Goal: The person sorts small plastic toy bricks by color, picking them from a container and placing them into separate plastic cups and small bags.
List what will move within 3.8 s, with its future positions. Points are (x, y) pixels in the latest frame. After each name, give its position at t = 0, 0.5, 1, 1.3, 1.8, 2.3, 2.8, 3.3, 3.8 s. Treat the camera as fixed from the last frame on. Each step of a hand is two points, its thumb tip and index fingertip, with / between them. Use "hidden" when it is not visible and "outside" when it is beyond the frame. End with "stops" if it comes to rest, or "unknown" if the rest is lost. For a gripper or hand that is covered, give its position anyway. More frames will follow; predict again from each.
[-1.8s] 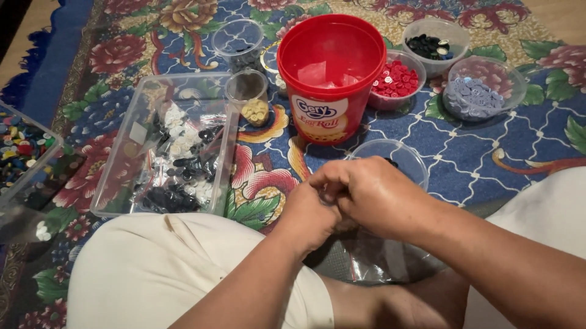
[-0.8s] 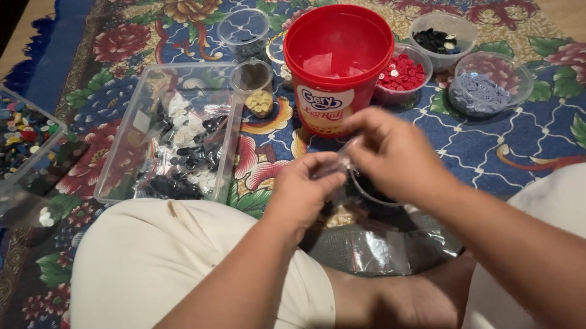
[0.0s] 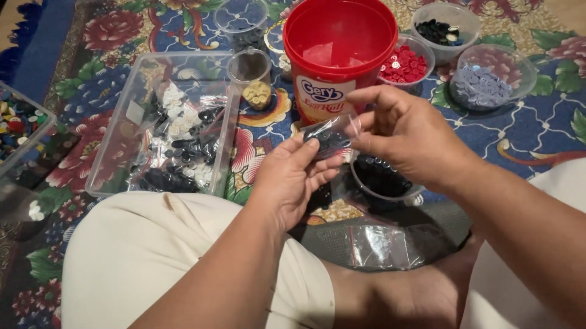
small clear zip bag of black buttons: (331, 136) (328, 167) (320, 156) (307, 143) (332, 153) (335, 158) (336, 158) (330, 161) (335, 161)
left hand: (314, 143)/(320, 136) (346, 177)/(345, 153) (332, 164)/(327, 142) (322, 155)/(307, 129) (340, 170)/(328, 137) (345, 175)/(336, 141) (342, 176)/(334, 144) (340, 176)/(328, 146) (335, 180)/(329, 151)
right hand: (358, 143)/(348, 98) (343, 164)/(326, 137) (360, 145)/(346, 131) (379, 186)/(376, 183) (360, 139)/(354, 133) (354, 155)/(350, 149) (364, 150)/(353, 134) (375, 165)/(377, 167) (364, 155)/(362, 152)

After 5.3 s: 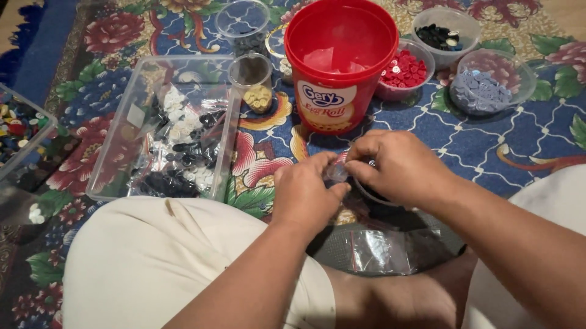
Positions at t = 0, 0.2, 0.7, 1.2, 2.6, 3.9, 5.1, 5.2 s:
small clear zip bag of black buttons: (335, 173) (336, 177) (341, 150) (333, 134) (337, 180) hidden hidden hidden
red Gery egg roll bucket: (340, 67) (340, 67) (340, 67) (340, 67) (340, 67) (367, 91) (338, 65) (339, 67)
stack of empty clear zip bags: hidden hidden hidden hidden hidden hidden (376, 55) (346, 98)
left hand: (340, 190)/(336, 161) (338, 191)/(339, 163) (331, 157)/(324, 136) (318, 149)/(317, 133) (338, 163)/(337, 167) (338, 137)/(314, 112) (305, 81)/(326, 93) (287, 87)/(324, 102)
right hand: (354, 169)/(356, 168) (343, 173)/(346, 172) (360, 136)/(353, 128) (358, 130)/(360, 117) (350, 171)/(347, 174) (358, 115)/(352, 98) (381, 83)/(381, 61) (361, 120)/(356, 96)

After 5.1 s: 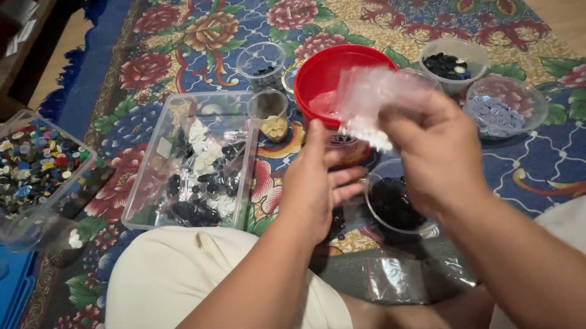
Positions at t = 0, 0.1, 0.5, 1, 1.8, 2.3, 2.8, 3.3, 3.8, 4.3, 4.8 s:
stack of empty clear zip bags: (377, 102) (352, 140) (315, 226) (323, 221) (329, 243) stops
small clear zip bag with a red button: hidden hidden hidden hidden (327, 193) (326, 186) (332, 199) (339, 168) (343, 179) (334, 195) (331, 201)
left hand: (311, 127)/(334, 130) (293, 133)/(332, 138) (298, 188)/(299, 183) (304, 179)/(304, 169) (323, 186)/(316, 180) (320, 178)/(318, 178) (324, 189)/(323, 189) (322, 177)/(318, 165) (325, 181)/(321, 178) (318, 178)/(305, 190) (327, 177)/(312, 192)
right hand: (385, 124)/(384, 104) (368, 158)/(362, 135) (339, 246)/(324, 218) (328, 215)/(329, 205) (339, 189)/(337, 196) (333, 188)/(332, 187) (332, 191)/(326, 178) (356, 150)/(355, 145) (355, 152)/(358, 158) (317, 202)/(329, 192) (334, 190)/(330, 198)

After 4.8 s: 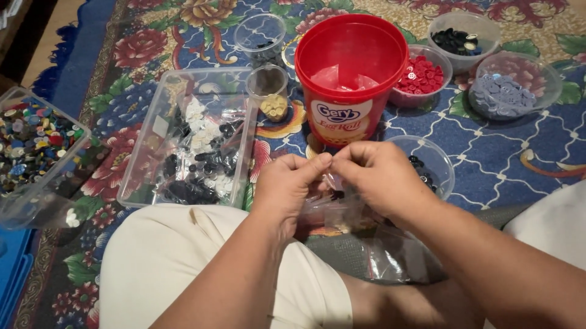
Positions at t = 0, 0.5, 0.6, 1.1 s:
left hand: (329, 156)/(313, 172) (338, 165)/(322, 180) (340, 166)/(324, 181) (300, 141)/(302, 149)
right hand: (336, 169)/(332, 178) (341, 174)/(343, 182) (344, 170)/(344, 171) (349, 163)/(347, 155)

